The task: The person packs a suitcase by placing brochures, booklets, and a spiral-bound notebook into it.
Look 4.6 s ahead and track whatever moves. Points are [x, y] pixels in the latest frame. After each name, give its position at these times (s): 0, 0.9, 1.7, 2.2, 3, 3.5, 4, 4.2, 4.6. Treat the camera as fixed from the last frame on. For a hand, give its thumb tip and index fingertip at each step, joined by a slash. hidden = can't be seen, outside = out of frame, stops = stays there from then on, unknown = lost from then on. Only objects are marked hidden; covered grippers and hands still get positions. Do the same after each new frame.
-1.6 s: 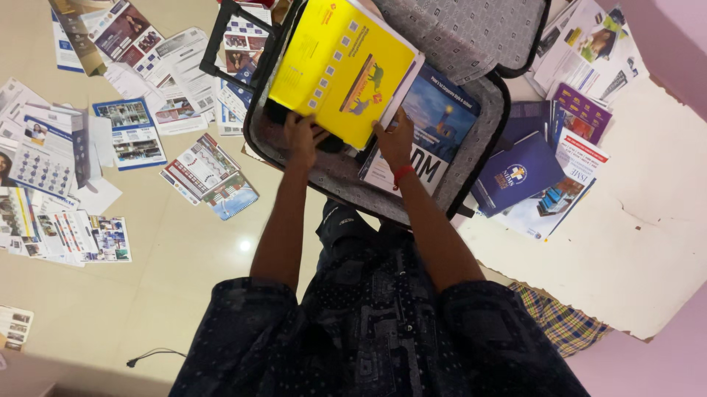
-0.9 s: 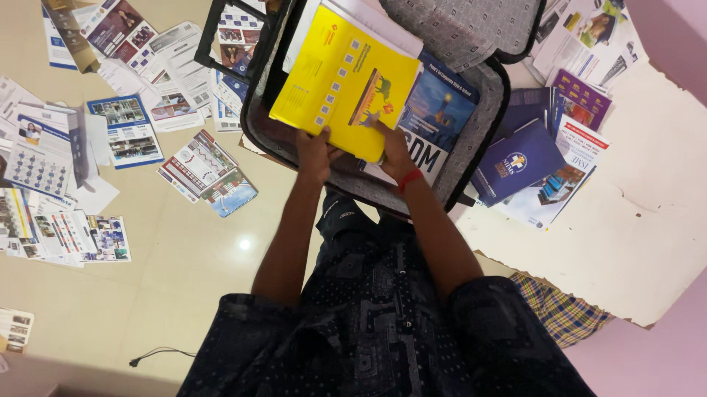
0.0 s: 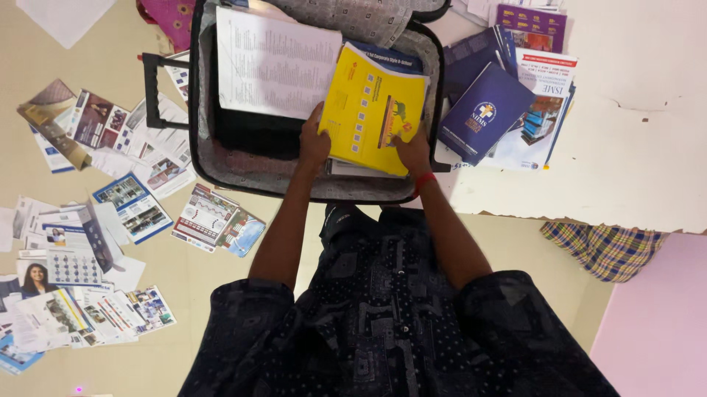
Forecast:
stack of booklets with yellow and pink covers: [373, 110] [280, 96] [370, 153] [436, 162] [536, 118] [552, 107] stops
thick coverless white book: [276, 64] [276, 64] [276, 64] [276, 64] [276, 64] [276, 64] [325, 65] [325, 64] [331, 73]
left hand: [324, 131]/[326, 102] [233, 120]/[214, 102] [325, 162]/[324, 145] [387, 170]/[384, 151] [420, 153]/[420, 144] [330, 137]/[327, 132] [331, 96]/[337, 109] [335, 91]/[337, 100] [346, 96]/[342, 93]
right hand: [396, 136]/[409, 121] [319, 119]/[321, 105] [408, 174]/[409, 155] [467, 181]/[471, 164] [530, 148]/[529, 141] [539, 153]/[565, 152] [369, 109]/[374, 106] [379, 96]/[382, 98] [439, 75]/[424, 76]

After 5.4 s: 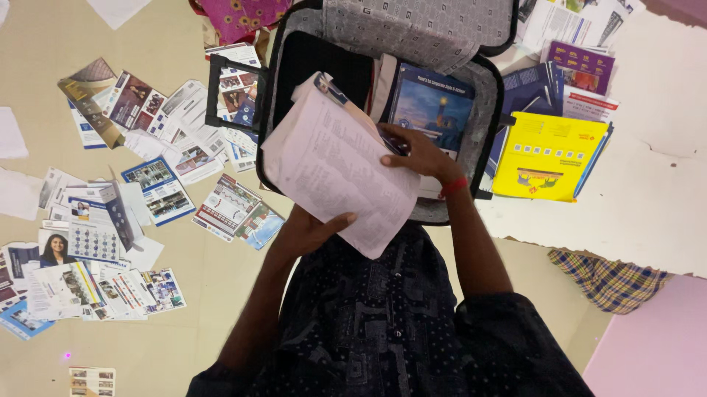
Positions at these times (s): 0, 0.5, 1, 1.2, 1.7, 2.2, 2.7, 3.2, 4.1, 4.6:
thick coverless white book: [342, 165] [370, 149] [334, 176] [331, 173] [367, 159] [341, 73] [343, 55] [356, 49] [318, 87] [318, 87]
left hand: [349, 216]/[339, 186] [394, 216]/[383, 189] [331, 228]/[321, 200] [295, 210]/[285, 187] [346, 165]/[331, 143] [312, 65]/[299, 65] [325, 65]/[294, 30] [351, 69]/[341, 20] [400, 186]/[405, 176] [444, 202]/[438, 196]
right hand: [380, 162]/[383, 122] [401, 155]/[395, 134] [352, 166]/[365, 139] [377, 199]/[386, 163] [388, 162]/[388, 162] [353, 95]/[362, 92] [350, 87]/[390, 65] [347, 83]/[377, 56] [449, 211]/[442, 210] [475, 201]/[464, 198]

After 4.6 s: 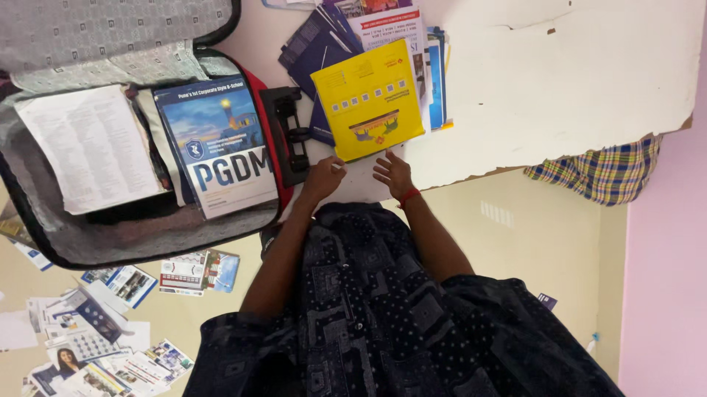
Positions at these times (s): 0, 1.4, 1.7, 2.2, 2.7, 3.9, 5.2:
stack of booklets with yellow and pink covers: [368, 101] [247, 191] [206, 191] [136, 178] [68, 98] [34, 87] outside
left hand: [347, 170]/[343, 166] [187, 169]/[262, 157] [172, 198]/[196, 192] [141, 193]/[149, 175] [96, 128]/[93, 113] [174, 172]/[149, 128] [257, 193]/[255, 184]
right hand: [389, 150]/[384, 152] [326, 186]/[313, 185] [277, 167]/[267, 168] [233, 152]/[233, 135] [191, 101]/[194, 95] [208, 162]/[186, 123] [271, 163]/[270, 157]

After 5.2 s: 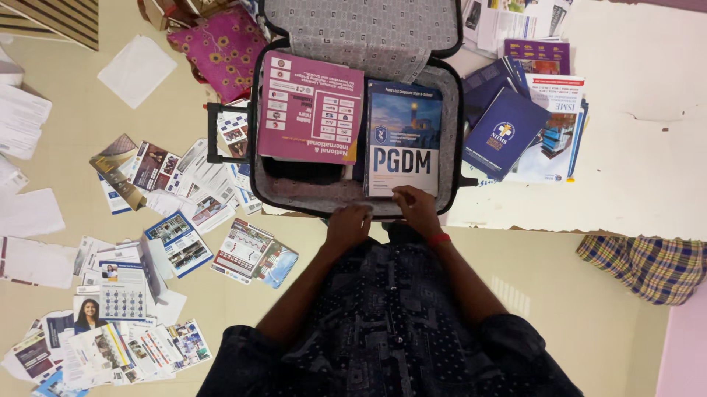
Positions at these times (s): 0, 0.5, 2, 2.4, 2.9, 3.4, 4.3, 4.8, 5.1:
navy Noida/NIIMS booklet: [506, 132] [506, 132] [464, 121] [470, 116] [512, 148] [443, 172] [453, 147] [433, 132] [430, 138]
left hand: [367, 218]/[367, 209] [328, 190]/[325, 189] [339, 246]/[337, 250] [340, 242]/[330, 239] [444, 195]/[429, 169] [384, 180]/[383, 172] [401, 180]/[395, 166] [393, 162]/[384, 156] [384, 180]/[374, 156]
right hand: [394, 196]/[394, 190] [439, 211]/[438, 207] [444, 163]/[447, 165] [454, 151]/[453, 151] [481, 212]/[492, 211] [425, 201]/[454, 167] [442, 158]/[427, 160] [417, 154]/[424, 147] [407, 173]/[429, 155]

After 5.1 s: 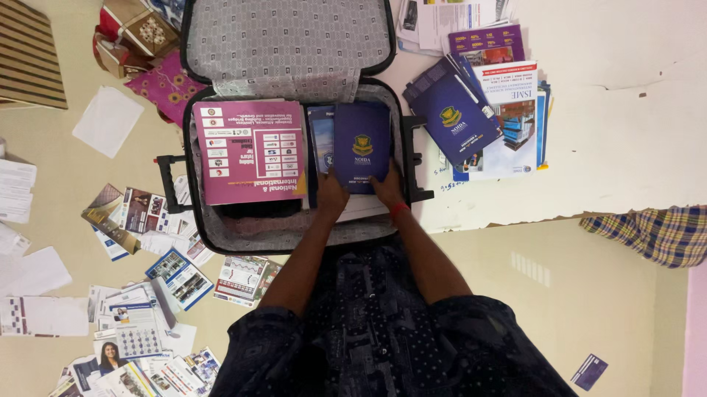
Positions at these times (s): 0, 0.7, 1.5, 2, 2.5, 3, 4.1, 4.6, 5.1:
navy Noida/NIIMS booklet: [361, 148] [364, 139] [274, 137] [254, 133] [262, 135] [264, 133] [172, 150] [172, 150] [187, 130]
left hand: [345, 189]/[331, 167] [350, 181]/[333, 158] [245, 176]/[231, 166] [245, 166]/[207, 142] [242, 159]/[223, 146] [278, 192]/[252, 164] [350, 192]/[350, 186] [272, 205]/[271, 201] [179, 179]/[152, 167]
right hand: [369, 176]/[388, 153] [363, 182]/[388, 145] [281, 150]/[283, 145] [263, 160]/[262, 132] [270, 158]/[279, 122] [282, 165]/[292, 130] [404, 171]/[401, 167] [325, 155]/[323, 155] [235, 179]/[232, 162]

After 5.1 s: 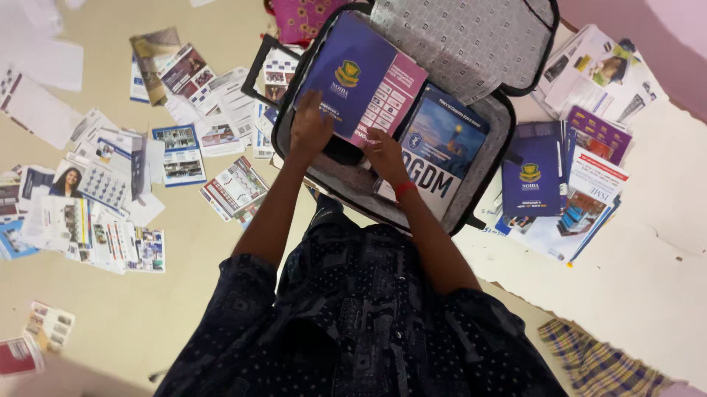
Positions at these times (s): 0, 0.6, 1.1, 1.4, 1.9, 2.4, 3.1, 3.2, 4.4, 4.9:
navy Noida/NIIMS booklet: [348, 74] [372, 104] [397, 139] [421, 150] [525, 246] [549, 250] [646, 290] stops
white ISME brochure: [579, 206] [579, 206] [579, 206] [579, 206] [579, 206] [579, 206] [562, 207] [567, 206] [517, 222] [461, 205]
left hand: [329, 115]/[318, 90] [350, 124]/[330, 111] [370, 158]/[367, 134] [363, 154]/[362, 144] [367, 160]/[368, 157] [452, 229]/[456, 220] [488, 260]/[482, 247] [496, 266]/[492, 251] [447, 218]/[447, 213] [428, 197]/[429, 182]
right hand: [364, 145]/[370, 129] [370, 146]/[379, 143] [398, 156]/[398, 152] [422, 164]/[421, 160] [487, 253]/[497, 249] [492, 239]/[503, 232] [537, 252]/[539, 257] [539, 249]/[534, 250] [536, 248]/[590, 231] [465, 237]/[476, 227]

